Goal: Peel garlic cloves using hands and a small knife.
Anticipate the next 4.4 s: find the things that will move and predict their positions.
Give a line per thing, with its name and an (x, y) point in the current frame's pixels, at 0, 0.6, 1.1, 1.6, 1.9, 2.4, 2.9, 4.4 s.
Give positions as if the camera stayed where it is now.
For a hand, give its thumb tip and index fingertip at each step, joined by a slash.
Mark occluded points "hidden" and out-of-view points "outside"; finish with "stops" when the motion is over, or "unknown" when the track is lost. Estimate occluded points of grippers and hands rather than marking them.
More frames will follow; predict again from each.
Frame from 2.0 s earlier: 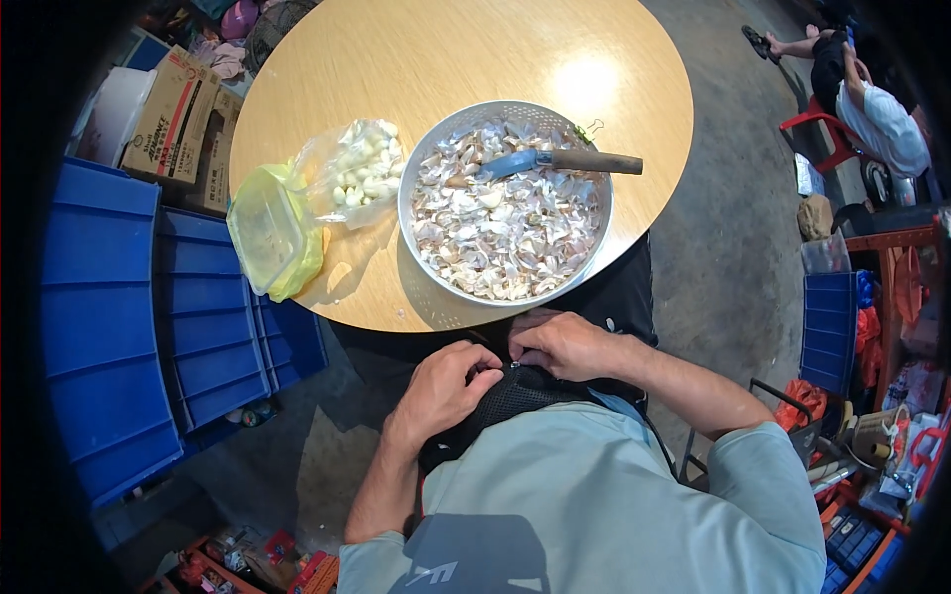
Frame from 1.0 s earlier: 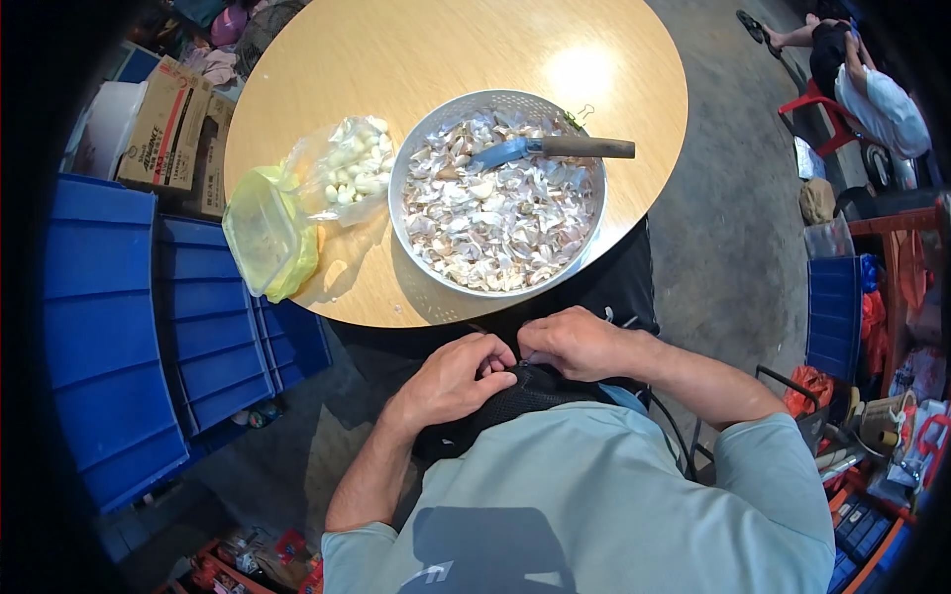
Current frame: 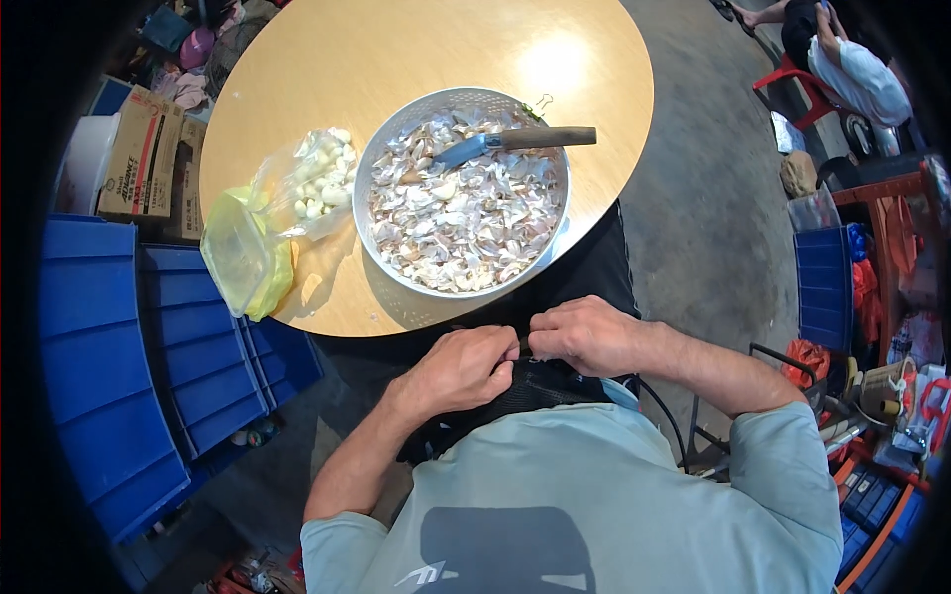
left hand: (506, 365)/(505, 354) (517, 365)/(516, 355) (428, 397)/(425, 388) (431, 430)/(424, 410) (425, 415)/(424, 412) (440, 422)/(439, 418) (402, 298)/(394, 286) (434, 457)/(431, 451)
right hand: (552, 354)/(549, 348) (591, 364)/(595, 357) (542, 353)/(539, 331) (457, 353)/(473, 346) (464, 354)/(478, 348) (464, 353)/(476, 348) (460, 359)/(478, 356) (472, 357)/(492, 348)

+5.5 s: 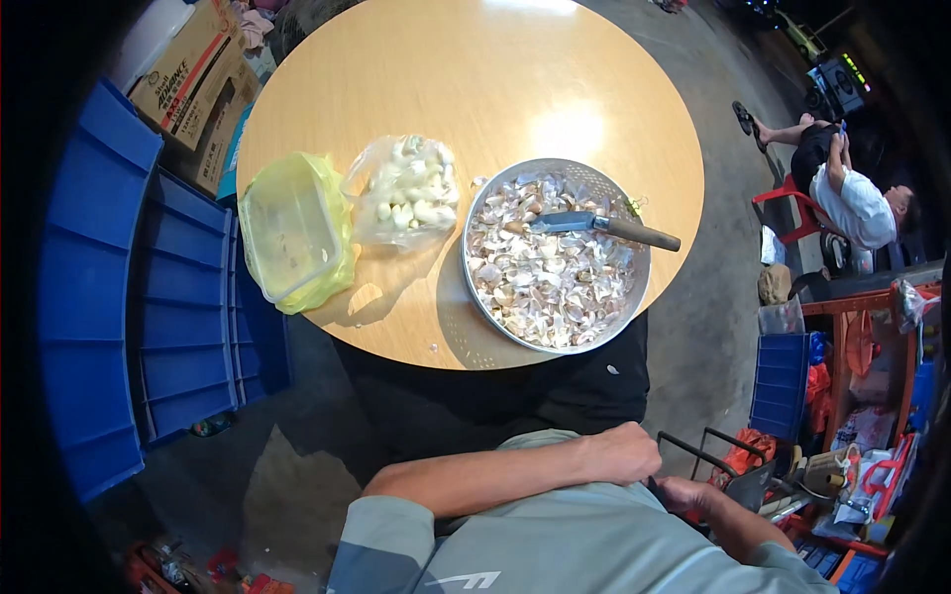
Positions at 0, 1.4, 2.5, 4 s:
small knife with wooden handle: (606, 224) (606, 224) (625, 225) (616, 203)
garlic clove: (548, 248) (548, 248) (536, 233) (547, 230)
left hand: (636, 472)/(636, 468) (544, 311)/(547, 301) (537, 244)/(534, 223) (539, 235)/(544, 219)
right hand: (643, 482)/(628, 493) (681, 302)/(677, 307) (628, 246)/(636, 225) (603, 211)/(601, 202)

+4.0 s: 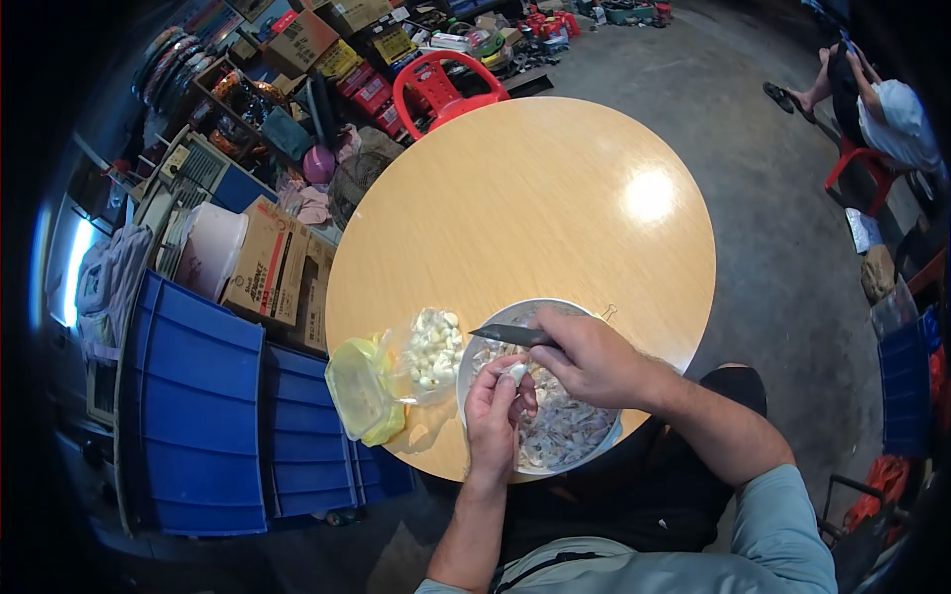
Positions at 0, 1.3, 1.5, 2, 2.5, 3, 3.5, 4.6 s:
small knife with wooden handle: (547, 340) (561, 353) (563, 349) (568, 357) (568, 359) (567, 355) (566, 355) (574, 360)
left hand: (509, 377)/(516, 360) (518, 364)/(525, 362) (523, 365)/(531, 360) (521, 370)/(527, 356) (521, 373)/(532, 357) (521, 371)/(530, 355) (521, 371)/(526, 354) (527, 376)/(541, 366)
right hand: (535, 352)/(537, 341) (544, 376)/(550, 349) (545, 371)/(556, 348) (545, 376)/(558, 355) (547, 380)/(560, 361) (546, 376)/(555, 356) (543, 377)/(556, 356) (550, 380)/(569, 368)

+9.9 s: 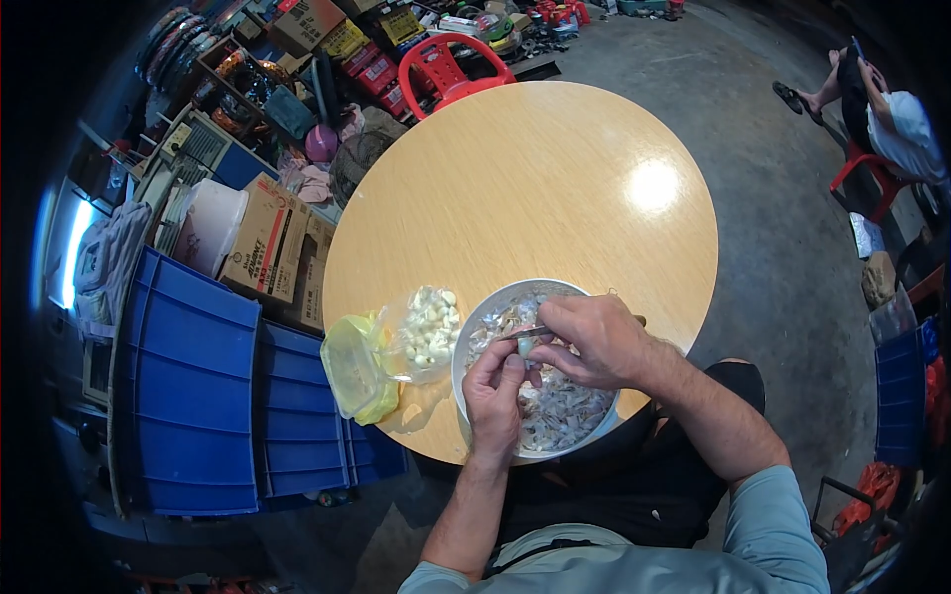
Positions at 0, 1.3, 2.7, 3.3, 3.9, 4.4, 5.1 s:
left hand: (518, 353)/(525, 337) (523, 352)/(525, 329) (501, 349)/(505, 327) (517, 348)/(531, 328) (499, 343)/(502, 329) (520, 350)/(512, 333) (520, 355)/(511, 337)
right hand: (541, 355)/(552, 329) (540, 355)/(548, 332) (543, 349)/(555, 325) (541, 356)/(554, 336) (559, 335)/(563, 321) (546, 350)/(555, 329) (543, 356)/(551, 334)

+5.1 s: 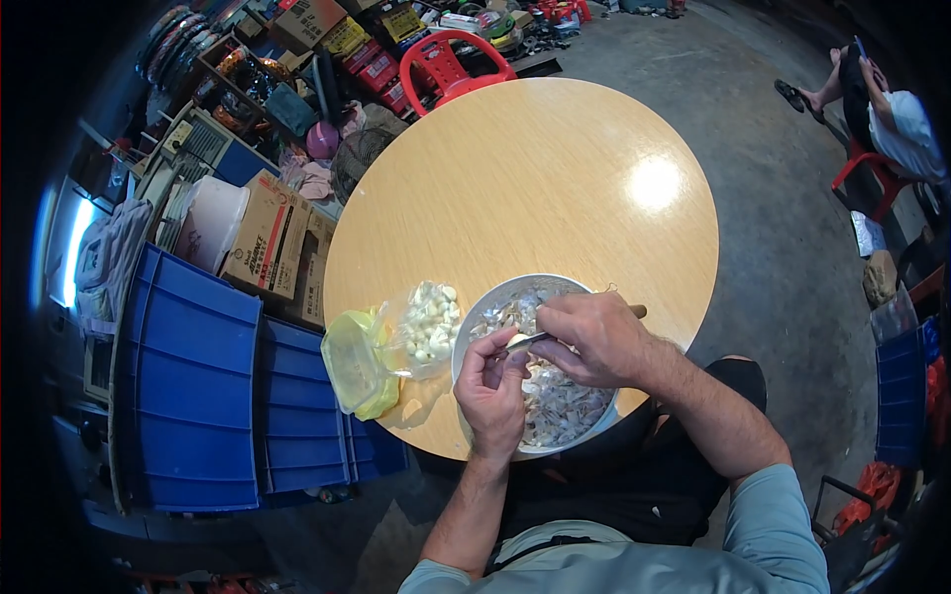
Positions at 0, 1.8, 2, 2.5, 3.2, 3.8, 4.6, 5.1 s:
left hand: (521, 350)/(511, 332) (510, 352)/(529, 334) (509, 345)/(531, 332) (498, 345)/(516, 330) (516, 349)/(520, 329) (518, 348)/(526, 327) (521, 348)/(533, 327) (500, 342)/(519, 327)

